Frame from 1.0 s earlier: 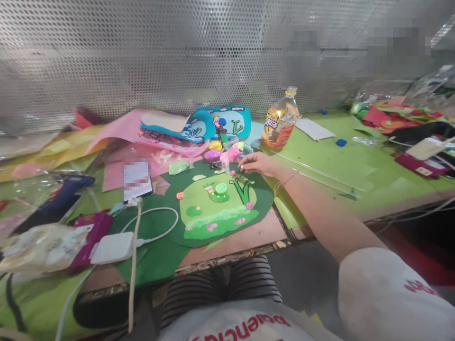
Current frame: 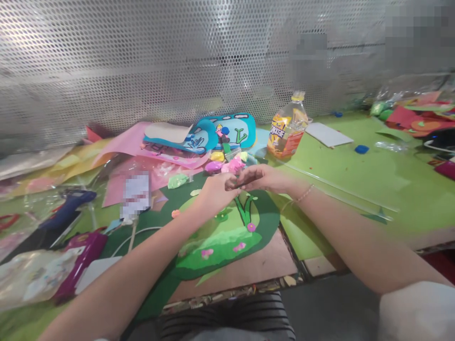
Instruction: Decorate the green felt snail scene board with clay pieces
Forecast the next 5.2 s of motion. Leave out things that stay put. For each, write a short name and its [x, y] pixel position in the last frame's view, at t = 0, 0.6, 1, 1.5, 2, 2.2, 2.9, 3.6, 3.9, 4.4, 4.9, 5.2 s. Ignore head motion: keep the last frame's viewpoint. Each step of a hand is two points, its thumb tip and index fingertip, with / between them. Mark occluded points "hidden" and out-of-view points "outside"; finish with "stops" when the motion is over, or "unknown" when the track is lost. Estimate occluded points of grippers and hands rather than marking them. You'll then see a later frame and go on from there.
thin black clay strip: [238, 186] [236, 180] [243, 183] [247, 190] [246, 191] [246, 191] [246, 191] [246, 190] [247, 190] [249, 192] stops
left hand: [242, 191]/[240, 184] [237, 187]/[235, 186] [241, 190]/[240, 190] [239, 198]/[243, 198] [239, 202]/[243, 203] [239, 202]/[242, 203] [238, 202]/[240, 204] [239, 200]/[241, 197] [241, 201]/[244, 196] stops
right hand: [247, 192]/[240, 183] [252, 187]/[243, 175] [247, 184]/[242, 177] [245, 186]/[244, 183] [245, 187]/[243, 186] [246, 187]/[243, 186] [246, 188]/[243, 186] [250, 188]/[245, 188] [251, 188]/[246, 189] [254, 190]/[248, 192] [256, 193]/[251, 194] [256, 193]/[252, 195]

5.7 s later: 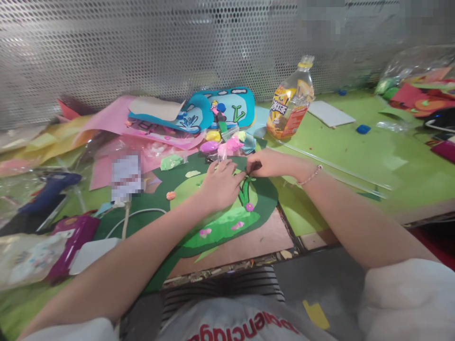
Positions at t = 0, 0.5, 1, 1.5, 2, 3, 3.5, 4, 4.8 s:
right hand: [254, 174]/[250, 175] [258, 174]/[250, 176] [256, 174]/[249, 176] [257, 174]/[252, 176] [260, 174]/[254, 178] [264, 173]/[255, 179] [264, 174]/[259, 178] [267, 175]/[261, 179] [266, 179]/[262, 178]

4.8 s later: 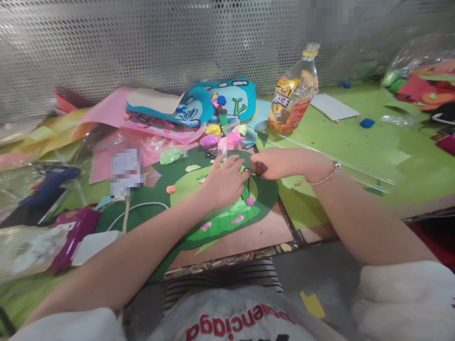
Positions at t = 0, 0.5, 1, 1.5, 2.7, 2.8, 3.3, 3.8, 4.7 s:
left hand: [242, 183]/[249, 174] [243, 182]/[249, 174] [239, 172]/[242, 167] [244, 173]/[243, 166] [242, 178]/[250, 174] [241, 178]/[250, 174] [241, 179]/[251, 174] [241, 180]/[249, 177] [243, 183]/[249, 184]
right hand: [267, 173]/[262, 172] [261, 172]/[261, 175] [257, 172]/[253, 174] [257, 170]/[252, 176] [258, 173]/[254, 165] [259, 176]/[256, 166] [255, 175]/[254, 166] stops

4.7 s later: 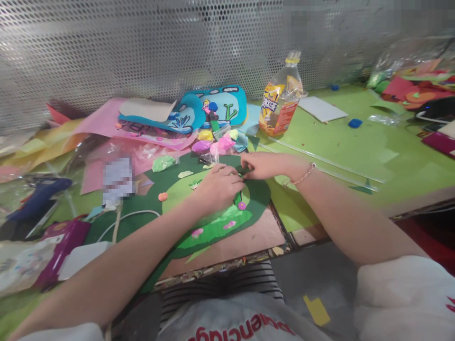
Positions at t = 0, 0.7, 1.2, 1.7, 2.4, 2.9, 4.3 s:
left hand: [235, 188]/[241, 188] [239, 190]/[243, 191] [231, 179]/[247, 173] [223, 173]/[243, 159] [227, 176]/[245, 170] [229, 180]/[240, 179] [231, 182]/[241, 181]
right hand: [247, 178]/[246, 172] [247, 180]/[246, 173] [247, 179]/[245, 172] [246, 182]/[242, 180] [247, 177]/[248, 177] [254, 172]/[245, 173] [259, 181]/[246, 188]

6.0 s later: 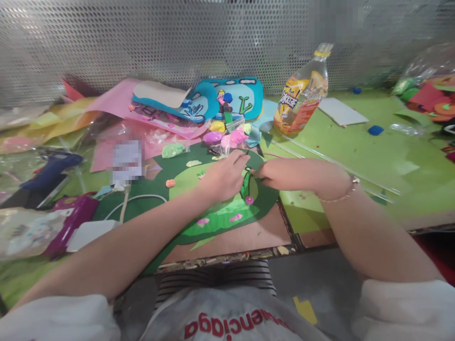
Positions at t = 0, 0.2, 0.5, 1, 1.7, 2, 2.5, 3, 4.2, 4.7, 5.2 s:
thin black clay strip: [253, 172] [254, 174] [253, 173] [253, 172] [253, 171] [251, 155] [242, 142] [229, 146] [217, 162] [218, 166] [216, 171]
left hand: [238, 173]/[248, 160] [239, 175]/[249, 160] [241, 177]/[252, 165] [242, 178]/[251, 166] [240, 179]/[251, 166] [238, 173]/[250, 160] [234, 157]/[243, 146] [221, 145]/[210, 139] [200, 158]/[199, 156] [208, 161]/[208, 172] [209, 163]/[210, 173]

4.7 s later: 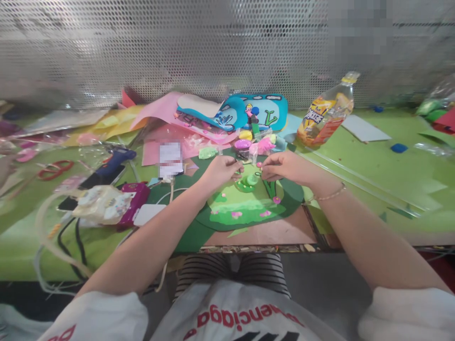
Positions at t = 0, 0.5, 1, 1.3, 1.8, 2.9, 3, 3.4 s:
thin black clay strip: [252, 168] [249, 171] [251, 169] [250, 169] [258, 164] [258, 163] [260, 158] [258, 143]
left hand: [242, 163]/[242, 172] [243, 164]/[243, 173] [243, 164]/[244, 173] [244, 164]/[244, 172] [246, 159]/[247, 167] [245, 158]/[245, 165] [245, 155]/[245, 164] [237, 143]/[235, 155]
right hand: [259, 173]/[263, 172] [255, 176]/[256, 177] [255, 179]/[256, 179] [255, 178]/[256, 178] [263, 170]/[272, 165] [271, 168]/[270, 164] [278, 164]/[280, 159] [276, 150]/[273, 145]

